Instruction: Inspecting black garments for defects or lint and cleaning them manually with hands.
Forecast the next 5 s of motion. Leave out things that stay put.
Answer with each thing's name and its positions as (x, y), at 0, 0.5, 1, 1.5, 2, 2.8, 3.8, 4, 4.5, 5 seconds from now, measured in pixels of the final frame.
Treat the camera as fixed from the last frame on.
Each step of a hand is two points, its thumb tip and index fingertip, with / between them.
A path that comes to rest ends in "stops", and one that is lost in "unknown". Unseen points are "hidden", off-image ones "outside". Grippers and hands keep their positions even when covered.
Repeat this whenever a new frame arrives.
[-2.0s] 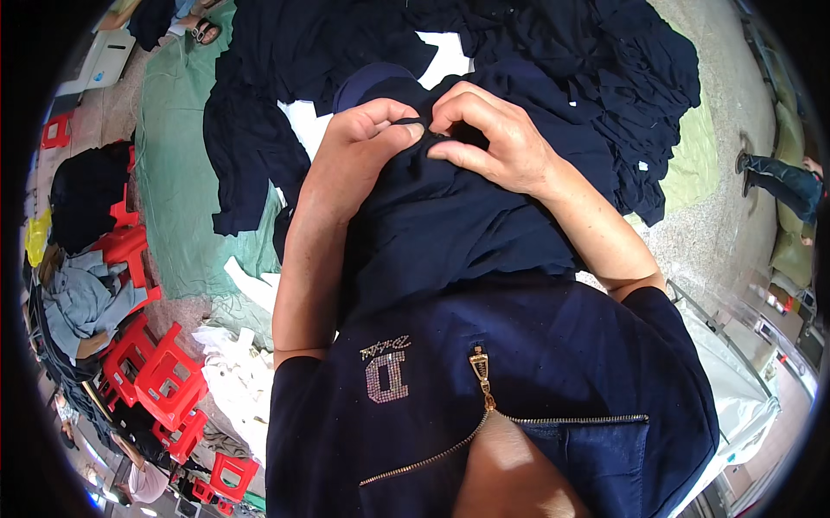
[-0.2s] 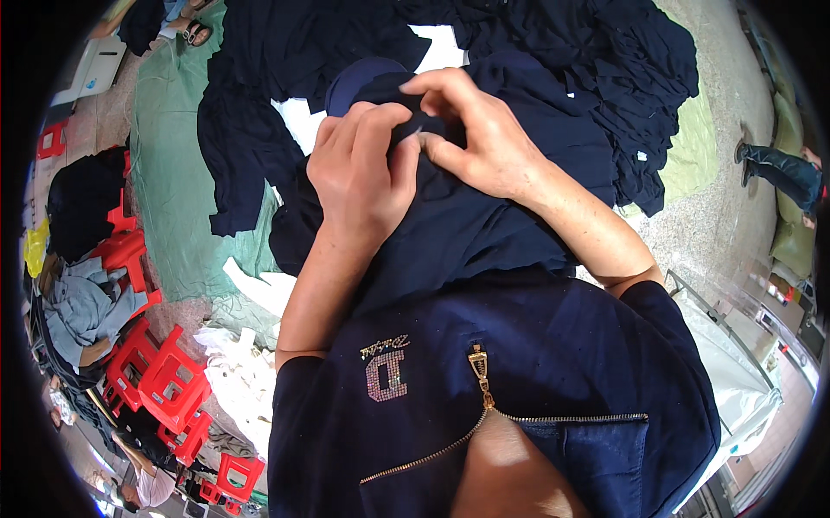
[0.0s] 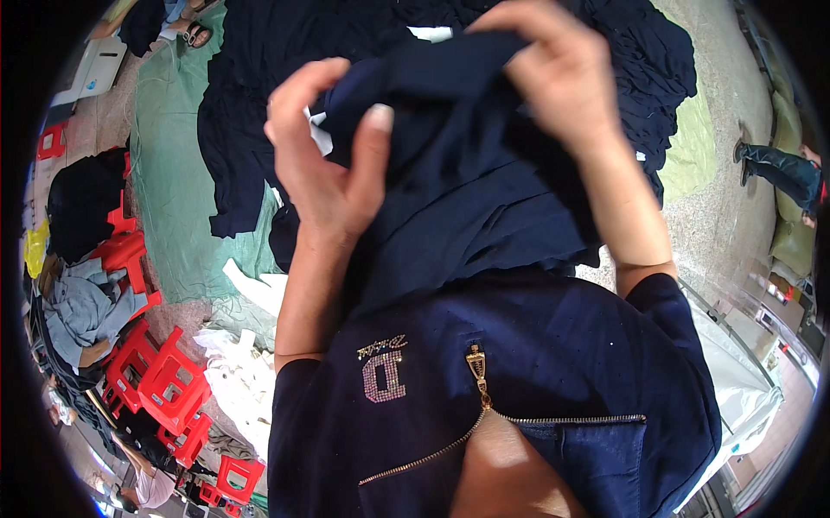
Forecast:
black button-up shirt: (447, 104) (594, 65) (663, 60) hidden hidden hidden hidden hidden hidden hidden
black button-up shirt: hidden (473, 189) (470, 174) (424, 79) (438, 157) (410, 102) (442, 175) (446, 183) (448, 195) (442, 183)
left hand: (377, 107)/(338, 67) (334, 176)/(321, 155) (309, 133)/(311, 130) (261, 154)/(262, 111) (352, 240)/(369, 213) (328, 118)/(338, 72) (365, 189)/(363, 165) (397, 196)/(398, 170) (401, 201)/(412, 166) (390, 135)/(384, 131)

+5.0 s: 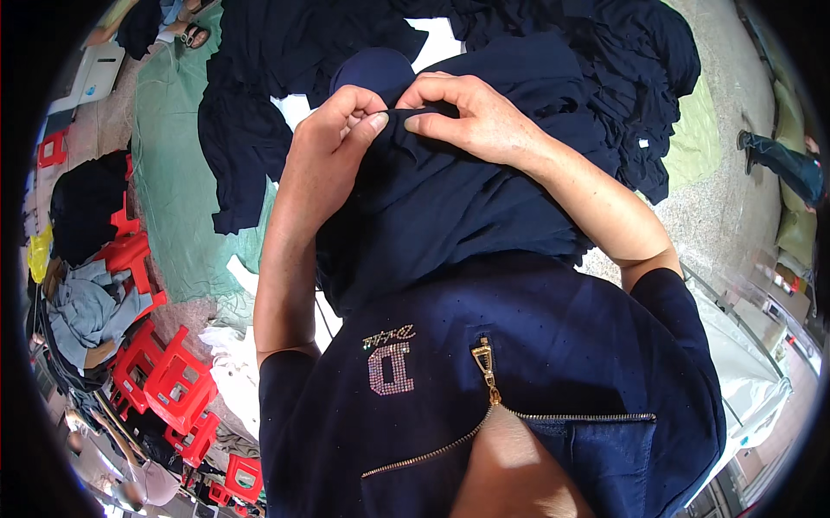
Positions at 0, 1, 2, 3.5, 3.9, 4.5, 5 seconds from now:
black button-up shirt: (441, 168) (437, 174) (431, 171) (435, 172) (435, 171) (433, 172) (418, 149)
left hand: (383, 119)/(378, 116) (376, 111)/(400, 107) (389, 112)/(398, 112) (387, 115)/(397, 115) (396, 121)/(398, 114) (399, 133)/(402, 122) (374, 100)/(371, 86)
right hand: (408, 125)/(406, 117) (399, 132)/(390, 128) (412, 127)/(411, 119) (414, 130)/(409, 127) (412, 123)/(419, 122) (414, 124)/(404, 99) (401, 102)/(393, 84)

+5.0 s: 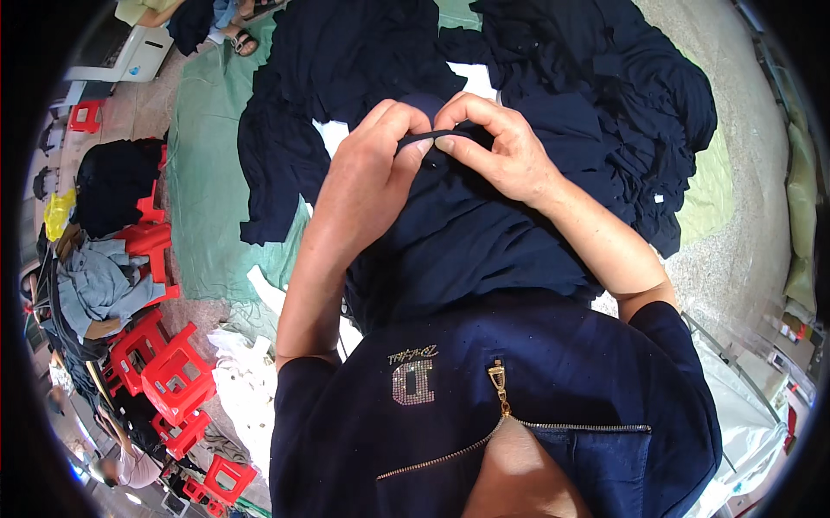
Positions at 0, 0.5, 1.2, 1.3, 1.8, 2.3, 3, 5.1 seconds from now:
black button-up shirt: (454, 194) (475, 200) (471, 210) (472, 211) (471, 213) (470, 210) (468, 196) (451, 214)
left hand: (421, 145)/(419, 133) (415, 136)/(421, 138) (427, 152)/(434, 147) (427, 152)/(432, 148) (440, 167)/(436, 153) (437, 170)/(436, 153) (410, 151)/(399, 142) (413, 176)/(406, 164)
right hand: (444, 150)/(438, 132) (469, 153)/(454, 134) (463, 160)/(454, 157) (461, 159)/(455, 159) (458, 162)/(463, 163) (463, 165)/(467, 156) (476, 133)/(471, 121) (425, 171)/(427, 164)

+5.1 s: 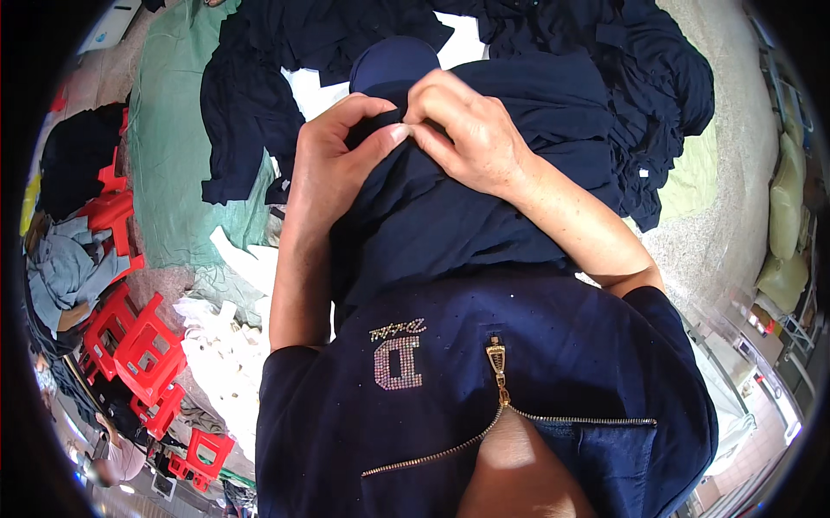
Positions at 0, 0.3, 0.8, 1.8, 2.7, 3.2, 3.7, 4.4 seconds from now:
black button-up shirt: (441, 175) (437, 173) (443, 175) (434, 165) (426, 165) (425, 160) (427, 163) (432, 167)
left hand: (399, 130)/(391, 115) (406, 131)/(398, 117) (402, 130)/(400, 119) (362, 121)/(363, 108) (356, 87)/(369, 83) (363, 104)/(372, 97) (375, 117)/(377, 109) (387, 128)/(383, 114)
right hand: (413, 124)/(417, 117) (421, 129)/(425, 117) (430, 127)/(434, 118) (443, 95)/(426, 84) (411, 114)/(387, 119) (389, 126)/(388, 116) (391, 126)/(395, 114) (405, 118)/(400, 110)

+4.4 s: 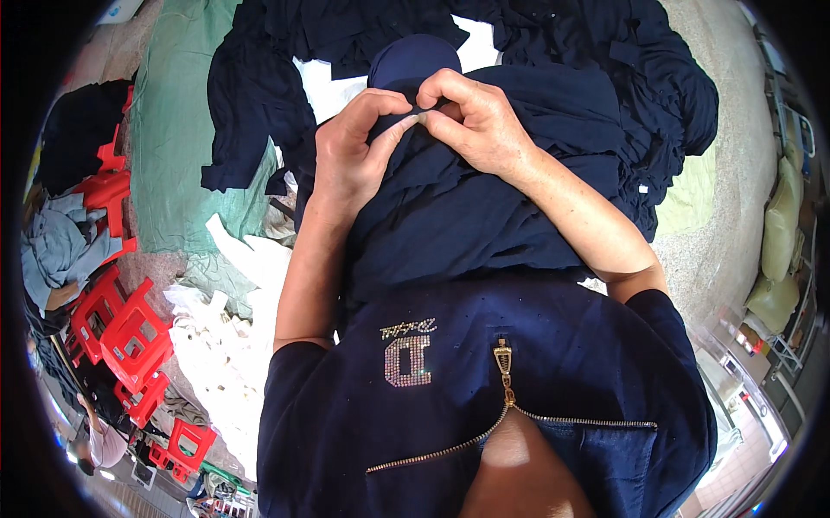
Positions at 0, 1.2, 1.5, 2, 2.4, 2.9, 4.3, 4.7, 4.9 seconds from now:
black button-up shirt: (447, 166) (572, 44) hidden hidden hidden hidden hidden hidden hidden
black button-up shirt: hidden (462, 182) (462, 182) (462, 182) (458, 195) (446, 102) (468, 134) (464, 138) (463, 139)
left hand: (405, 122)/(403, 107) (384, 100)/(352, 53) (393, 117)/(386, 99) (323, 139)/(325, 141) (331, 260)/(337, 235) outside (390, 145)/(394, 127) (394, 116)/(394, 119) (400, 122)/(401, 126)
right hand: (425, 114)/(421, 106) (661, 24)/(651, 9) unknown

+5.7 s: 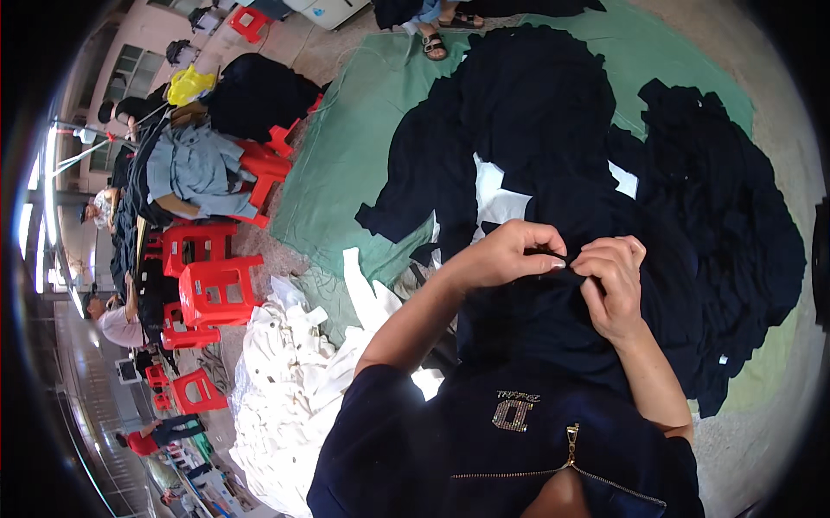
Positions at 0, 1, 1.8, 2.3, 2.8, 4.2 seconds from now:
black button-up shirt: (577, 265) (578, 253) (578, 242) (562, 252) (594, 265) (577, 265)
left hand: (560, 268)/(561, 262) (573, 269)/(578, 261) (563, 265)/(564, 247) (556, 264)/(557, 252) (550, 250)/(554, 241) (533, 224)/(536, 222)
right hand: (583, 276)/(581, 270) (589, 276)/(580, 267) (575, 264)/(576, 259) (573, 263)/(579, 256) (574, 262)/(575, 254) (547, 252)/(547, 252)

